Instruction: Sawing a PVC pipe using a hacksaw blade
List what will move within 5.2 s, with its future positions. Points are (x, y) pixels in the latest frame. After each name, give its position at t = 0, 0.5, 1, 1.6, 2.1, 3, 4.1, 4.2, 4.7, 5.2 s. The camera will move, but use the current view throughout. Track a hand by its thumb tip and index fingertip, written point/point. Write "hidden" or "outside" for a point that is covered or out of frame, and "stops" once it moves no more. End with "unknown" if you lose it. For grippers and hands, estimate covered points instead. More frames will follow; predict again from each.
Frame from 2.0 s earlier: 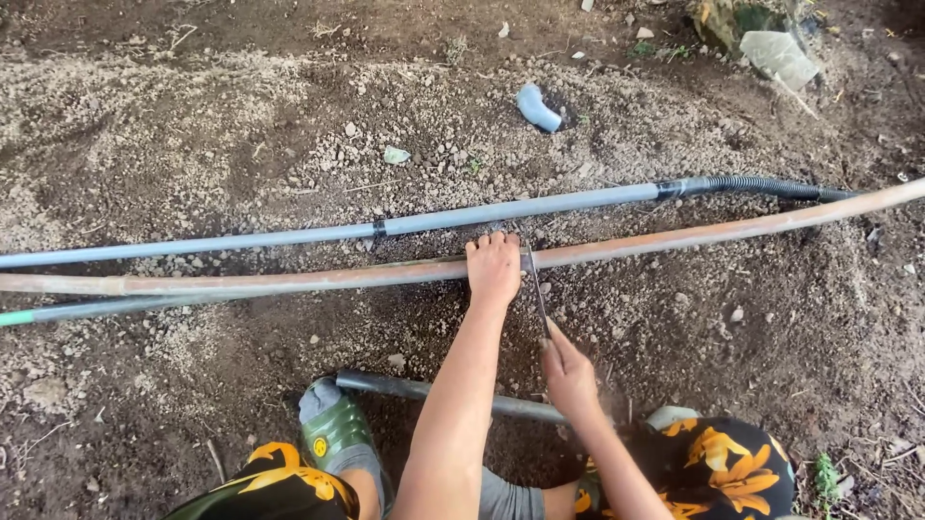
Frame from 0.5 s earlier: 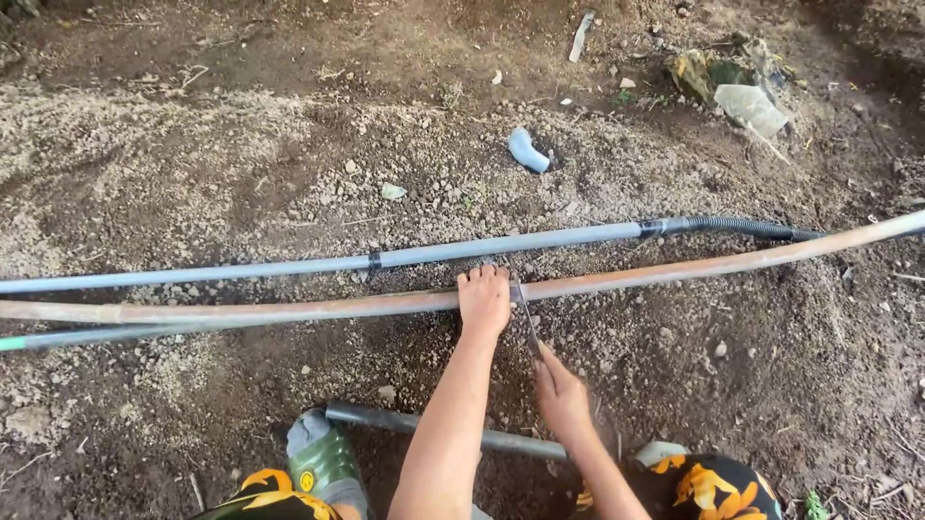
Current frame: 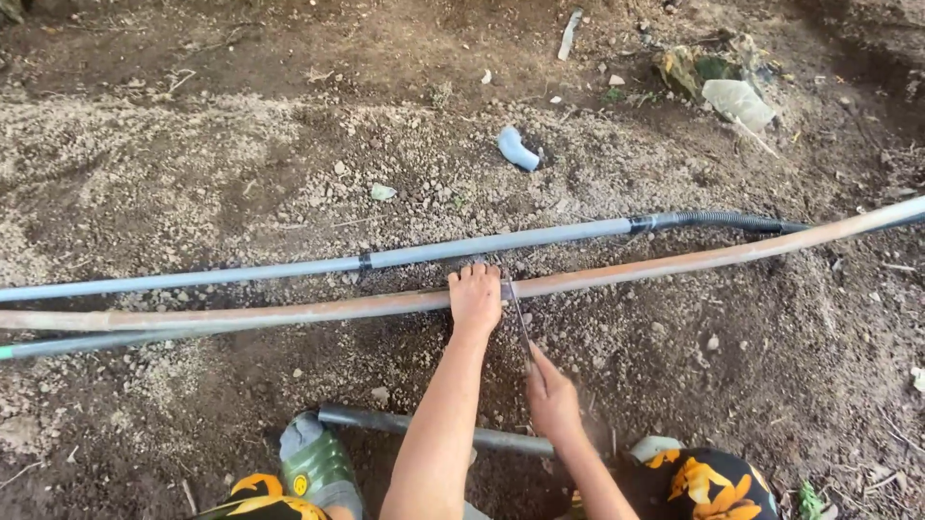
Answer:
right hand: (530, 371)/(531, 344) (528, 358)/(526, 333) (527, 365)/(528, 338) (536, 379)/(533, 353) (528, 368)/(524, 344) (528, 361)/(523, 340) (530, 386)/(529, 360) (530, 391)/(530, 365) (532, 370)/(527, 349) (530, 374)/(526, 351)

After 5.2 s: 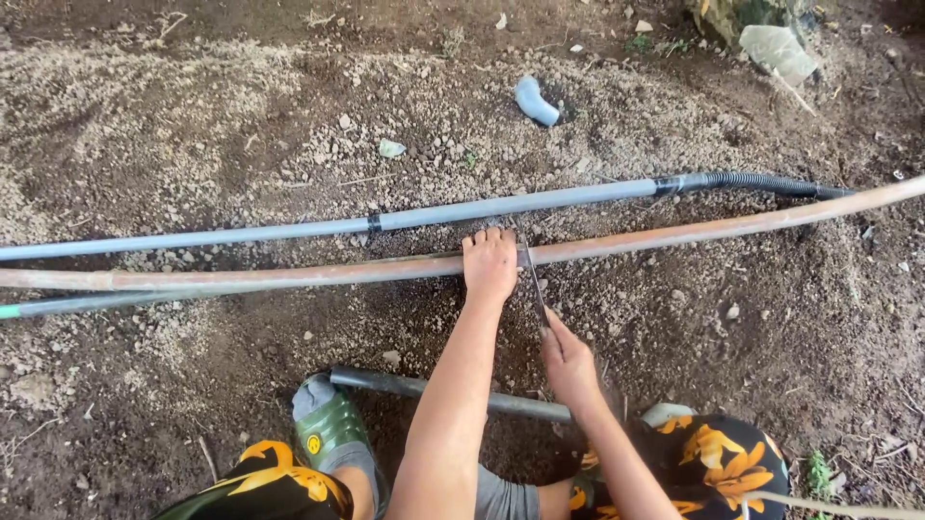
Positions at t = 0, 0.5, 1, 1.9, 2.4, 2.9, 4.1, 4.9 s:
hacksaw blade: (535, 283) (540, 299) (538, 299) (536, 285) (537, 283) (535, 281) (540, 298) (538, 303)

